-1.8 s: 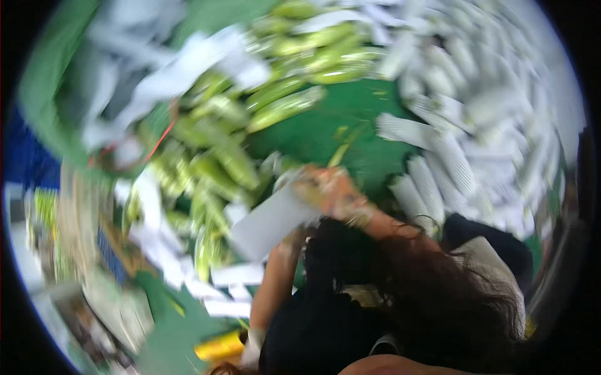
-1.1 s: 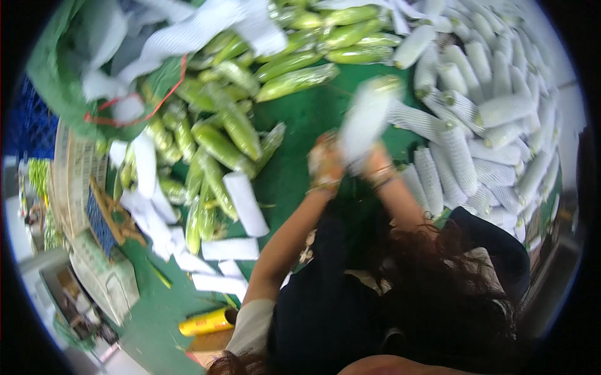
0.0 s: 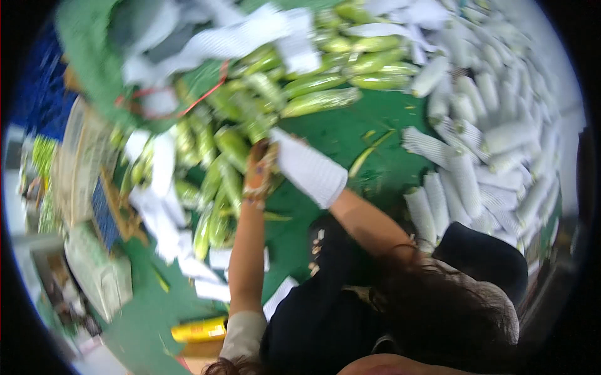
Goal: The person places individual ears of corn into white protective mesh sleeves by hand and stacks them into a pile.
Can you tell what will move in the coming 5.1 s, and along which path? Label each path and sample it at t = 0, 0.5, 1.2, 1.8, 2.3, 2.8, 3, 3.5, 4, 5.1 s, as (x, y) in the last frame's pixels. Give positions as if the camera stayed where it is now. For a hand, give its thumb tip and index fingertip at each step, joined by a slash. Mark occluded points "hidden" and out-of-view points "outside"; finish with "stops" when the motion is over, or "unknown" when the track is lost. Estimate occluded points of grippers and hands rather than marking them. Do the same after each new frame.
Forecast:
white mesh sleeve: (308, 169) (268, 169) (288, 147) (472, 71) hidden hidden hidden hidden hidden hidden
plastic-wrapped ear of corn: (235, 150) (250, 129) (292, 157) (472, 70) hidden hidden hidden hidden hidden hidden
white mesh sleeve: (235, 259) (235, 259) (235, 259) (235, 259) (230, 268) (327, 175) (397, 176) (379, 179) (346, 223) (297, 204)
white mesh sleeve: (218, 297) (218, 297) (218, 297) (218, 297) (218, 297) (211, 296) (204, 298) (121, 174) hidden hidden
white mesh sleeve: hidden hidden (239, 295) (239, 295) (239, 295) (235, 287) (223, 283) (128, 188) hidden hidden
white mesh sleeve: (280, 296) (280, 296) (280, 296) (280, 296) (280, 296) (268, 293) (248, 282) (129, 179) hidden hidden
left hand: (276, 149)/(271, 140) (274, 155)/(265, 152) (269, 157)/(272, 155) (384, 132)/(373, 124) (249, 312)/(226, 314) (269, 308)/(246, 294) (249, 300)/(234, 293) (140, 205)/(118, 200) (273, 238)/(271, 225) (296, 196)/(282, 185)
right hand: (276, 148)/(275, 142) (279, 149)/(270, 152) (296, 144)/(293, 142) (451, 89)/(432, 81) (237, 257)/(230, 244) (334, 185)/(341, 164) (396, 171)/(406, 151) (381, 151)/(388, 120) (343, 181)/(332, 187) (312, 205)/(308, 200)

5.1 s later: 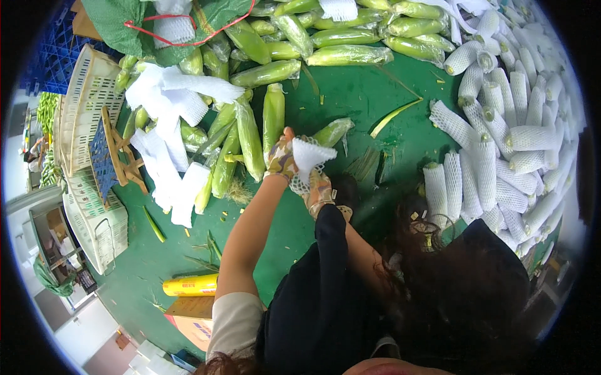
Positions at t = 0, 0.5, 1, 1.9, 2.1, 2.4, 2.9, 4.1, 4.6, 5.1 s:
white mesh sleeve: (308, 159) (322, 178) (359, 132) hidden hidden hidden hidden hidden hidden hidden
plastic-wrapped ear of corn: (329, 135) (359, 168) (319, 132) hidden hidden hidden hidden hidden hidden hidden
white mesh sleeve: (205, 86) (205, 86) (205, 86) (205, 86) (175, 100) (295, 117) (306, 124) (343, 131) hidden hidden
plastic-wrapped ear of corn: (273, 117) (273, 117) (273, 117) (273, 117) (273, 117) (273, 117) (273, 117) (346, 122) hidden hidden
plastic-wrapped ear of corn: (249, 139) (249, 139) (249, 139) (249, 139) (249, 139) (249, 139) (249, 139) (249, 139) (273, 129) (279, 139)
white mesh sleeve: hidden hidden hidden hidden hidden hidden (281, 89) (301, 105) (323, 99) (299, 113)
white mesh sleeve: hidden hidden hidden hidden hidden hidden (315, 13) (362, 75) stops
white mesh sleeve: hidden hidden hidden hidden hidden hidden (322, 71) (396, 87) stops
left hand: (306, 152)/(292, 139) (321, 165)/(321, 156) (345, 153)/(344, 142) (222, 192)/(219, 188) (233, 180)/(231, 175) (265, 168)/(267, 163) (256, 132)/(248, 127) (317, 137)/(316, 129) (287, 153)/(286, 146) (283, 166)/(277, 150)
right hand: (323, 163)/(319, 157) (338, 141)/(334, 142) (344, 160)/(356, 138) (205, 110)/(197, 80) (177, 90)/(159, 74) (304, 87)/(305, 67) (303, 133)/(291, 131) (346, 143)/(334, 139) (336, 82)/(351, 78) (311, 89)/(316, 78)

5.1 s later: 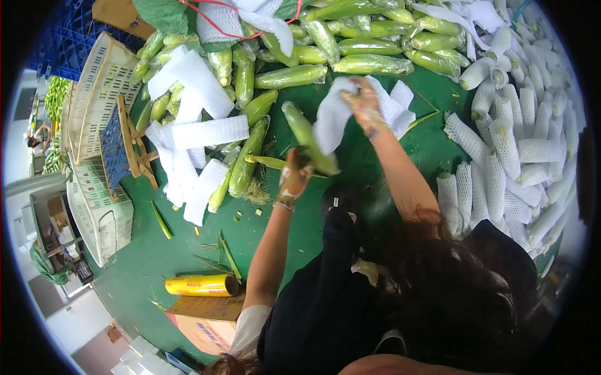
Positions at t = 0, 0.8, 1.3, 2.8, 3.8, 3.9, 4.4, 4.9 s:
plastic-wrapped ear of corn: (308, 138) (337, 99) (368, 161) (514, 212) hidden hidden hidden hidden
white mesh sleeve: (332, 114) (391, 126) (370, 155) (514, 212) hidden hidden hidden hidden
white mesh sleeve: (380, 101) (380, 101) (380, 101) (380, 101) (380, 101) (380, 101) (405, 132) (409, 121)
plastic-wrapped ear of corn: (372, 65) (372, 65) (372, 65) (372, 65) (372, 65) (389, 64) (393, 89) (412, 89)
left hand: (310, 166)/(305, 149) (359, 109)/(354, 117) (356, 154)/(360, 147) (437, 174)/(436, 150) (356, 80)/(353, 65) (360, 75)/(359, 58) (370, 124)/(365, 113) (372, 104)/(369, 96)
right hand: (347, 93)/(351, 83) (371, 108)/(374, 100) (377, 132)/(374, 137) (501, 234)/(522, 204) (512, 119)/(515, 101) (436, 100)/(444, 83) (406, 138)/(402, 128) (416, 121)/(409, 118)

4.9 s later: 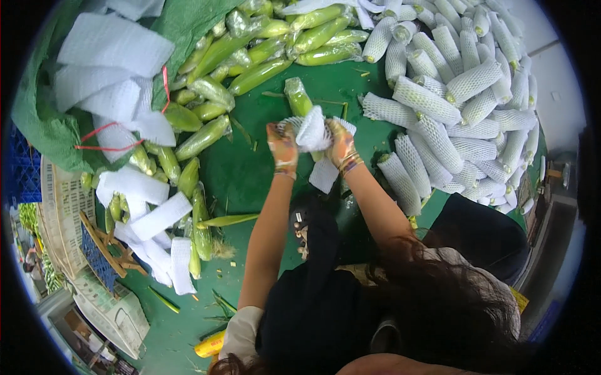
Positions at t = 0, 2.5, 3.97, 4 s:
white mesh sleeve: (329, 164) (200, 222) (343, 168) (352, 168)
plastic-wrapped ear of corn: (201, 223) (201, 232) (336, 163) (346, 160)
left hand: (273, 132)/(268, 125) (197, 243)/(189, 237) (332, 174)/(337, 161) (343, 176)/(348, 162)
right hand: (316, 128)/(310, 127) (213, 227)/(209, 227) (356, 188)/(353, 182) (371, 186)/(367, 179)

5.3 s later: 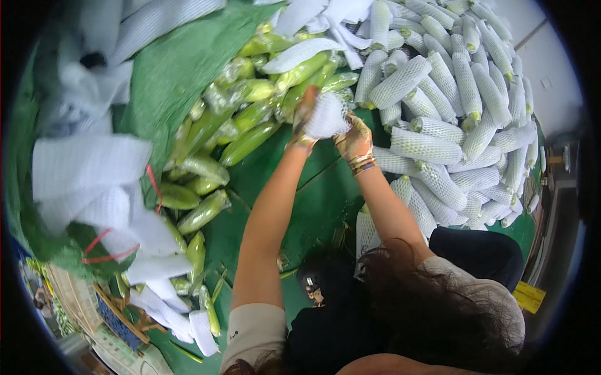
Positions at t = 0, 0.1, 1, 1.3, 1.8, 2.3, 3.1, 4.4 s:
white mesh sleeve: (326, 115) (333, 106) (292, 174) (330, 158) (301, 167) (469, 94) hidden hidden
plastic-wrapped ear of corn: hidden hidden (322, 173) (329, 177) (298, 165) (469, 94) hidden hidden
large green woven sack: (108, 127) (108, 127) (108, 127) (108, 127) (108, 127) (108, 127) (108, 22) hidden
left hand: (320, 104)/(315, 100) (329, 94)/(326, 91) (303, 167)/(315, 161) (306, 170)/(310, 167) (310, 177)/(305, 173) (397, 208)/(391, 204) (63, 114)/(47, 112) unknown
right hand: (346, 121)/(341, 114) (349, 117)/(344, 109) (329, 147)/(328, 154) (345, 168)/(342, 167) (325, 185)/(327, 168) (493, 132)/(494, 107) outside unknown

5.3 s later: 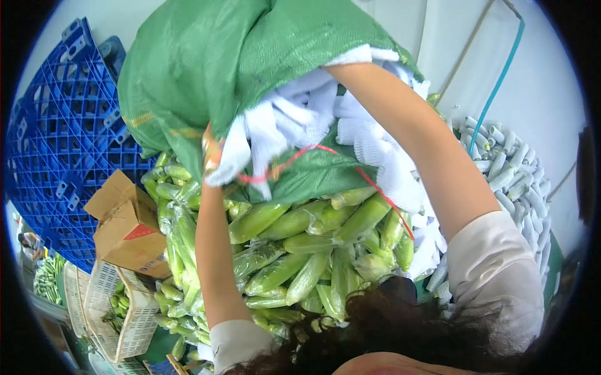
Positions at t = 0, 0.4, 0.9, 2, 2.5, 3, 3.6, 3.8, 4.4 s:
large green woven sack: (263, 94) (272, 115) (381, 124) hidden hidden hidden hidden hidden hidden
bunch of white mesh sleeves: (296, 112) (345, 150) (419, 290) (430, 300) stops
white mesh sleeve: hidden hidden (404, 311) (456, 303) (405, 339) (415, 322) (377, 294) (393, 287) (420, 335)
left hand: (230, 131)/(219, 117) (161, 217)/(119, 197) (362, 212)/(355, 184) (437, 296)/(437, 288) (406, 323)/(405, 313) (416, 309)/(415, 303) (397, 284)/(396, 275) (396, 277)/(394, 266) (421, 318)/(419, 308)
right hand: (296, 59)/(298, 47) (347, 138)/(346, 121) (397, 278)/(396, 264) (470, 291)/(474, 282) (412, 325)/(414, 318) (426, 311)/(423, 312) (428, 283)/(422, 279) (420, 281)/(421, 274) (439, 317)/(434, 319)

